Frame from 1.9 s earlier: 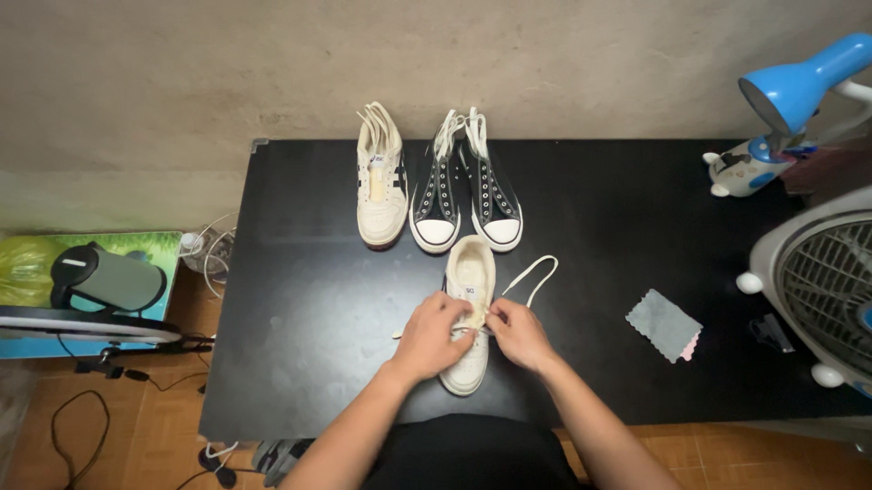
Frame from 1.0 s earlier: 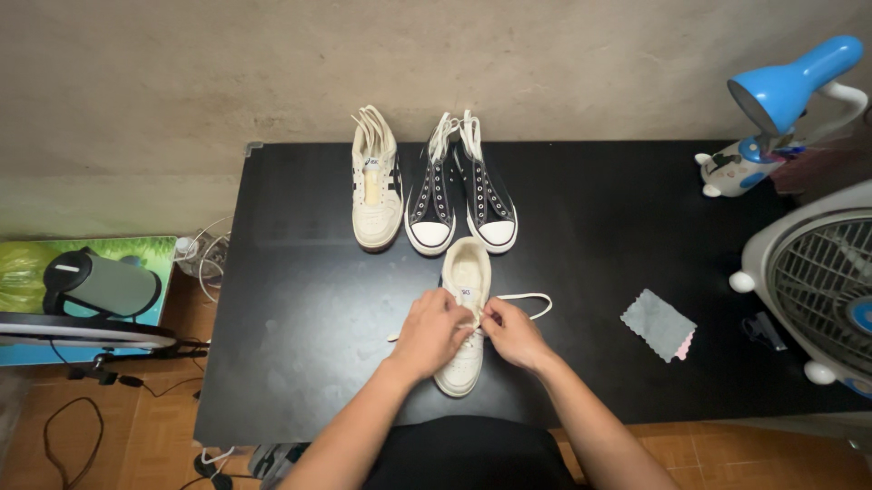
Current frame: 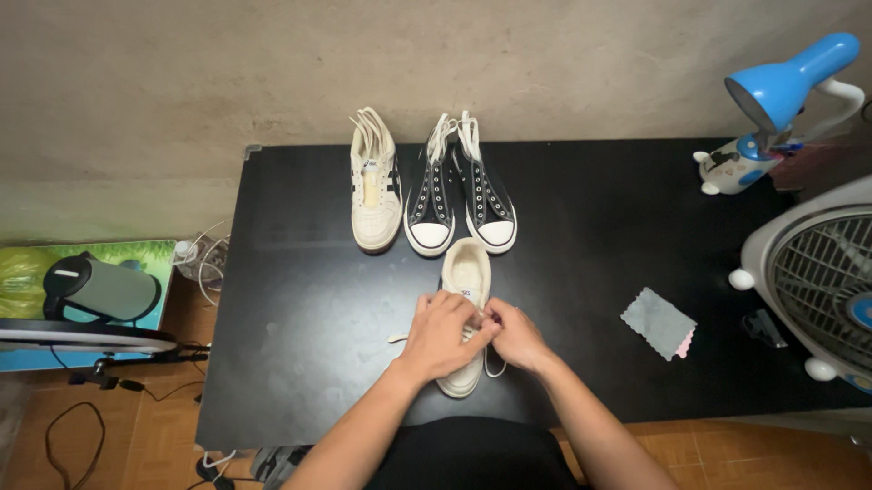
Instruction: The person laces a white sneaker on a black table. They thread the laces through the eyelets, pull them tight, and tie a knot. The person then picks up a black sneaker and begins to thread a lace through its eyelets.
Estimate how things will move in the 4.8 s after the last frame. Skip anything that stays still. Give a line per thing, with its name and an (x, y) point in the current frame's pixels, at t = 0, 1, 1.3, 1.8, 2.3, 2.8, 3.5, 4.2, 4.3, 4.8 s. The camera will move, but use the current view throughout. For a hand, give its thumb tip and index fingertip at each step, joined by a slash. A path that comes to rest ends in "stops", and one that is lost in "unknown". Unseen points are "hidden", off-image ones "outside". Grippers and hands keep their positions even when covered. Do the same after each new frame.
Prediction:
white shoelace: (471, 331) (446, 332) (432, 325) (426, 328) (426, 333) (450, 333) (462, 331) (470, 327) (473, 329) (459, 335)
left hand: (492, 333)/(477, 323) (438, 298)/(449, 301) (390, 275)/(397, 279) (376, 266)/(376, 273) (393, 284)/(385, 286) (433, 316)/(435, 298) (455, 340)/(457, 315) stops
right hand: (487, 321)/(487, 322) (483, 317)/(487, 321) (482, 318)/(486, 322) (483, 318)/(486, 320) (483, 318)/(487, 319) (464, 337)/(466, 329) (485, 329)/(480, 332) (497, 310)/(493, 315) (510, 317)/(504, 317) (470, 324)/(472, 315)

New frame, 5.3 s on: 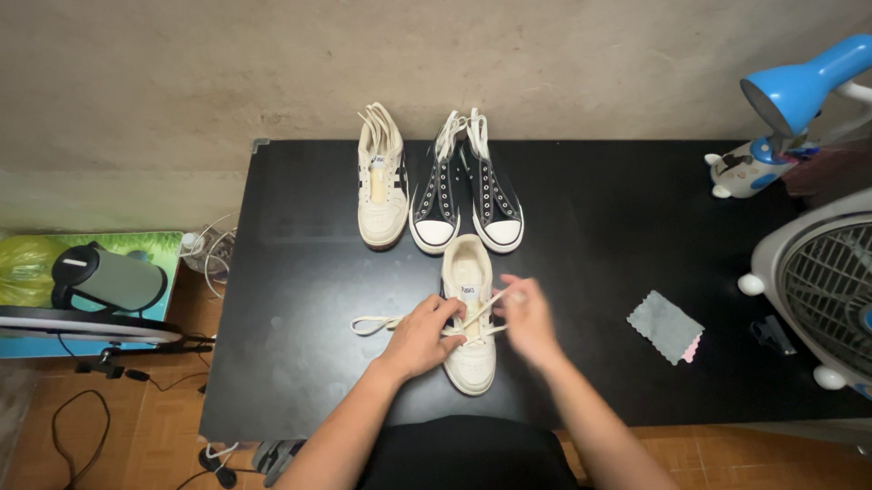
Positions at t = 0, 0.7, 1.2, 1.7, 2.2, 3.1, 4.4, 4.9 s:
white shoelace: (476, 323) (463, 330) (484, 322) (491, 320) (504, 321) (478, 333) (474, 341) (482, 334)
left hand: (463, 342)/(461, 316) (464, 342)/(462, 314) (463, 342)/(462, 316) (461, 344)/(463, 316) (460, 343)/(462, 316) (460, 342)/(462, 315) (462, 345)/(458, 339) (484, 337)/(477, 332)
right hand: (506, 289)/(503, 288) (479, 321)/(481, 315) (540, 291)/(535, 294) (561, 287)/(560, 287) (602, 286)/(592, 290) (494, 326)/(500, 325) (492, 317)/(500, 321) (492, 316)/(497, 321)

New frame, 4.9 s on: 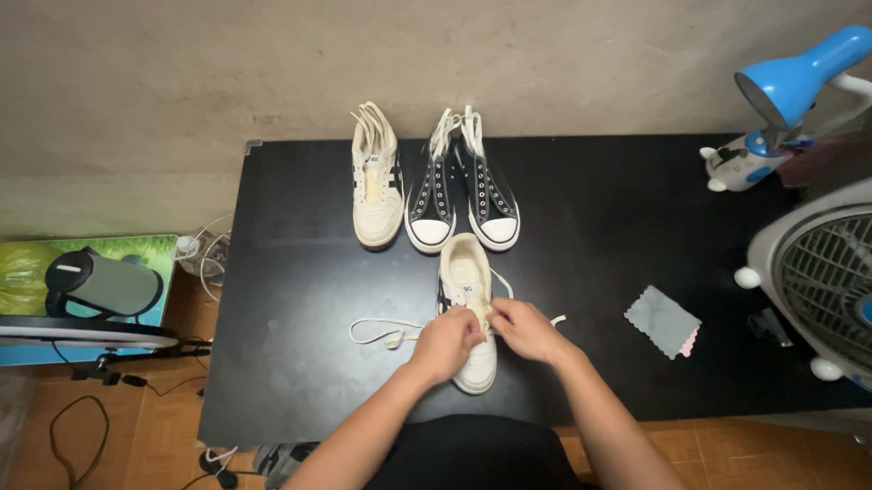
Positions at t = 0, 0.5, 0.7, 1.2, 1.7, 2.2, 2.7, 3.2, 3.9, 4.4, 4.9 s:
white shoelace: (480, 333) (456, 341) (474, 333) (445, 338) (476, 336) (428, 335) (455, 337) (453, 339) (390, 326) (431, 341) (386, 343)
left hand: (482, 337)/(475, 332) (456, 327)/(456, 332) (482, 344)/(475, 327) (429, 323)/(432, 328) (477, 336)/(473, 330) (414, 309)/(426, 310) (453, 313)/(451, 304) (460, 324)/(461, 319) (344, 270)/(350, 271) (412, 309)/(412, 300) (465, 327)/(448, 321)
right hand: (490, 315)/(495, 319) (486, 316)/(494, 320) (488, 317)/(492, 318) (487, 315)/(494, 321) (488, 317)/(493, 319) (487, 315)/(492, 320) (486, 316)/(492, 321) (487, 315)/(491, 318) (486, 315)/(492, 321) (472, 341)/(472, 335) (478, 336)/(481, 334)

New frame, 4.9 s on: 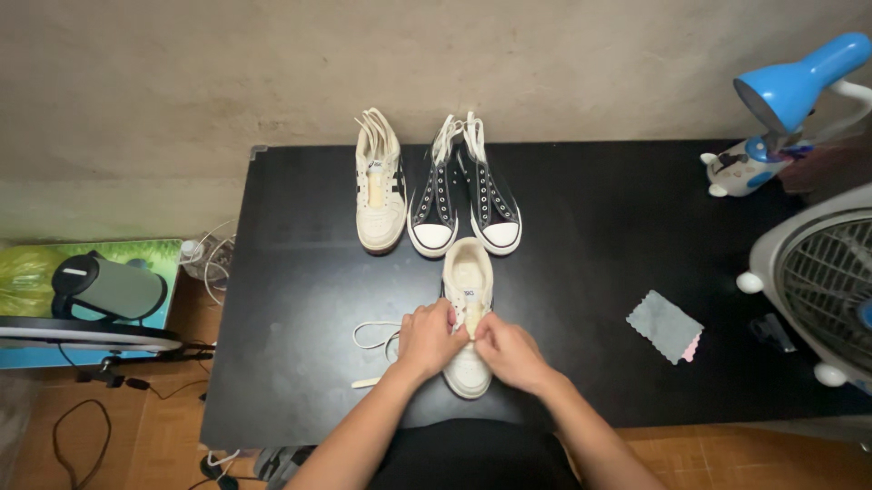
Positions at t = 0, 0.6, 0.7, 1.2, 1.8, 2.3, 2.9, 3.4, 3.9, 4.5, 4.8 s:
white shoelace: (388, 346) (469, 339) (470, 338) (477, 333) (482, 325) (469, 338) (492, 318) (467, 339) (490, 321) (471, 337) (471, 333)
right hand: (480, 340)/(483, 338) (477, 344)/(477, 336) (483, 338)/(483, 331) (486, 340)/(483, 320) (508, 306)/(505, 306) (477, 343)/(470, 325) (527, 295)/(528, 290) (473, 334)/(479, 331) (518, 298)/(511, 299) (474, 342)/(475, 333) (475, 330)/(480, 328)

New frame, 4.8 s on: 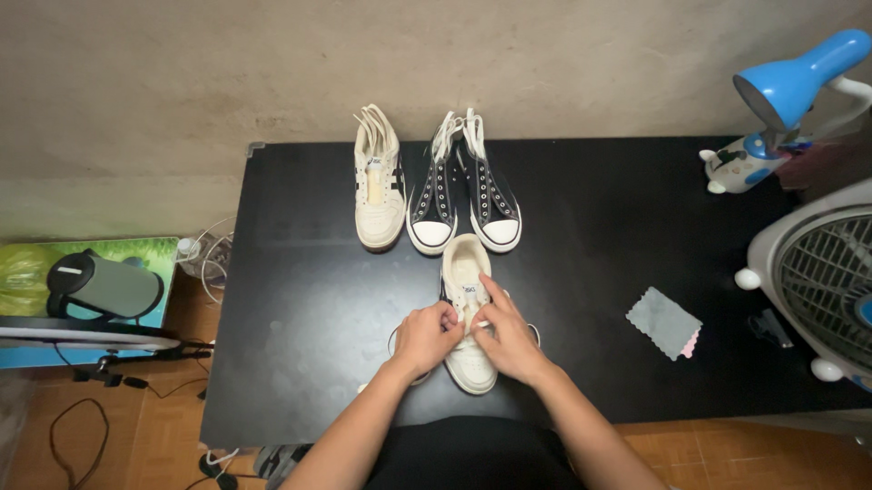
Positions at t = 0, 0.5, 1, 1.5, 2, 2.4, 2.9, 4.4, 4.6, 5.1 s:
white shoelace: (470, 331) (482, 326) (521, 349) (498, 361) (404, 358) (401, 334) (376, 337) (369, 313) (420, 318) (373, 337)
left hand: (463, 328)/(452, 326) (462, 328)/(451, 325) (461, 327)/(451, 326) (460, 353)/(453, 347) (434, 333)/(434, 330) (405, 305)/(401, 298) (454, 344)/(448, 337) (422, 321)/(426, 324) (416, 308)/(417, 310) (461, 352)/(458, 336)
right hand: (475, 327)/(480, 325) (495, 306)/(493, 307) (532, 295)/(532, 293) (483, 316)/(501, 318) (485, 322)/(493, 315) stops

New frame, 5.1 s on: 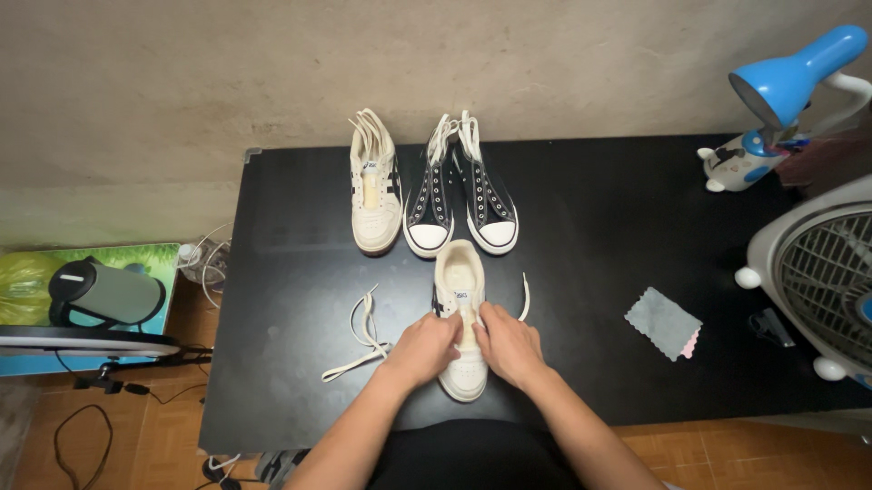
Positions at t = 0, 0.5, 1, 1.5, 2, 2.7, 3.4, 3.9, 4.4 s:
white shoelace: (369, 340) (365, 331) (406, 334) (366, 338) (398, 344) (366, 336) (375, 343) (367, 339) (400, 339)
left hand: (457, 354)/(455, 338) (435, 345)/(439, 341) (407, 308)/(408, 301) (450, 350)/(447, 342) (404, 313)/(405, 313) (444, 349)/(441, 347) (384, 290)/(384, 290) (445, 330)/(447, 326) (342, 309)/(339, 308)
right hand: (476, 326)/(483, 316) (475, 325)/(482, 316) (475, 325)/(482, 318) (472, 325)/(482, 320) (475, 325)/(482, 319) (472, 324)/(480, 319) (469, 326)/(486, 327) (480, 293)/(470, 298) (492, 295)/(481, 294)

